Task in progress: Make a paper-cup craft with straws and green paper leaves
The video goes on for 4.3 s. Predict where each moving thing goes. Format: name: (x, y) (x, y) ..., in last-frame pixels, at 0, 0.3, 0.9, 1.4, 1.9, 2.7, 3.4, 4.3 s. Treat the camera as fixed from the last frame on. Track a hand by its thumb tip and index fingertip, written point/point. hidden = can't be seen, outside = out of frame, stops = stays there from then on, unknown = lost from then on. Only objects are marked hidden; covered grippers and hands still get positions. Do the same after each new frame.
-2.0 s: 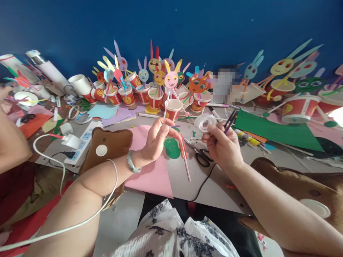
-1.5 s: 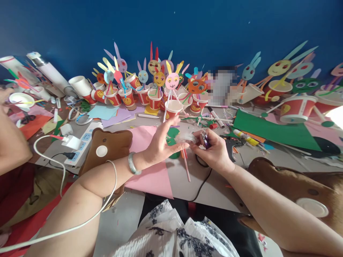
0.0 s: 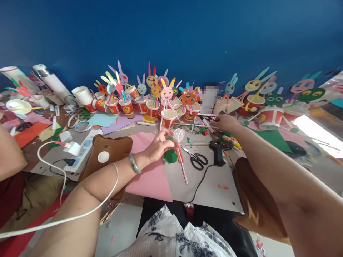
clear tape roll: (179, 135) (179, 134) (179, 133) (177, 131) (174, 128) (180, 136) (186, 143) hidden
left hand: (174, 144)/(172, 135) (177, 140)/(173, 135) (180, 140)/(176, 138) (179, 139)/(178, 137) (175, 132)/(172, 132) (179, 139)/(176, 138) (182, 148)/(177, 140) (179, 153)/(183, 155)
right hand: (209, 123)/(217, 125) (207, 121)/(216, 122) (181, 129)/(182, 132) (192, 137)/(193, 139) (192, 140)/(189, 136) (179, 146)/(177, 148) (183, 149)/(182, 139) (229, 132)/(237, 133)

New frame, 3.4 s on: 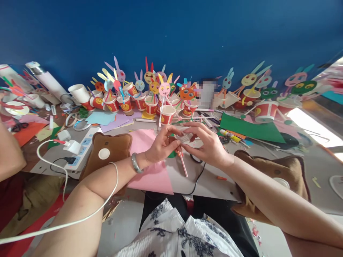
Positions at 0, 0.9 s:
left hand: (183, 142)/(178, 134) (180, 147)/(183, 149)
right hand: (183, 143)/(182, 133) (227, 126)/(235, 126)

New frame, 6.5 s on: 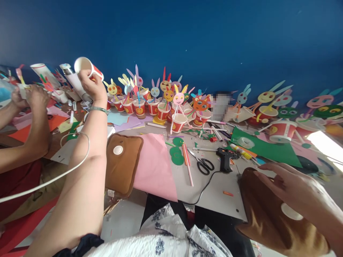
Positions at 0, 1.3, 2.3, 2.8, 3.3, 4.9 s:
red and white paper cup: (89, 70) (199, 146) (175, 131) (177, 133) (177, 133) (178, 130)
left hand: (93, 75)/(93, 71) (200, 157)/(196, 134) (171, 122)/(179, 131) (175, 123)/(181, 133) (175, 123)/(181, 135) (178, 126)/(179, 125)

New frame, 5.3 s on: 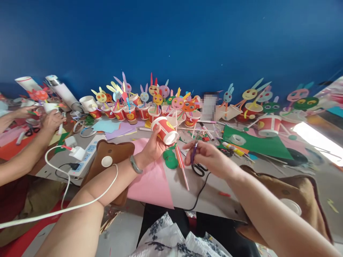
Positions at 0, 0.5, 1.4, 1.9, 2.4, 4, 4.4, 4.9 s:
small dark thread snips: (193, 153) (180, 155) (179, 152) (181, 151) (182, 151) (183, 151) (183, 151) (186, 153)
red and white paper cup: (166, 131) (167, 132) (170, 134) (171, 135) (172, 135) hidden (172, 135) (172, 136)
left hand: (160, 123)/(168, 124) (161, 124)/(170, 126) (165, 125)/(175, 130) (165, 126)/(176, 132) (165, 127)/(176, 133) unknown
right hand: (191, 157)/(187, 148) (183, 158)/(178, 166) (181, 156)/(181, 163) (181, 153)/(183, 162) (181, 153)/(184, 159) (181, 153)/(185, 159) (180, 151)/(185, 160) (181, 154)/(186, 159)

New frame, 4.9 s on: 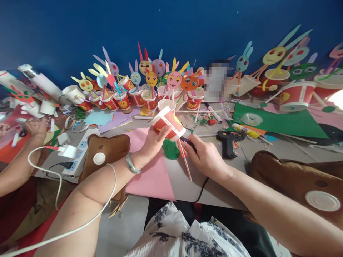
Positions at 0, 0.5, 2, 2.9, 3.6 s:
left hand: (172, 123)/(172, 122) (170, 119)/(176, 124) (160, 115)/(173, 122) (173, 125)/(179, 128) (176, 128)/(177, 129)

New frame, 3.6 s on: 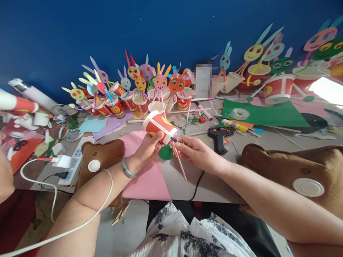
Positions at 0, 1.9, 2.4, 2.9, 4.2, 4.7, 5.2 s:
small dark thread snips: (176, 141) hidden hidden (202, 122) (172, 138) stops
red and white paper cup: (160, 127) (152, 123) (160, 128) (164, 134) (160, 129) stops
left hand: (163, 129)/(167, 130) (141, 115)/(162, 122) (165, 134)/(166, 123) (169, 147)/(171, 129) (163, 129)/(165, 122) (165, 135)/(163, 122) (165, 136)/(162, 122)

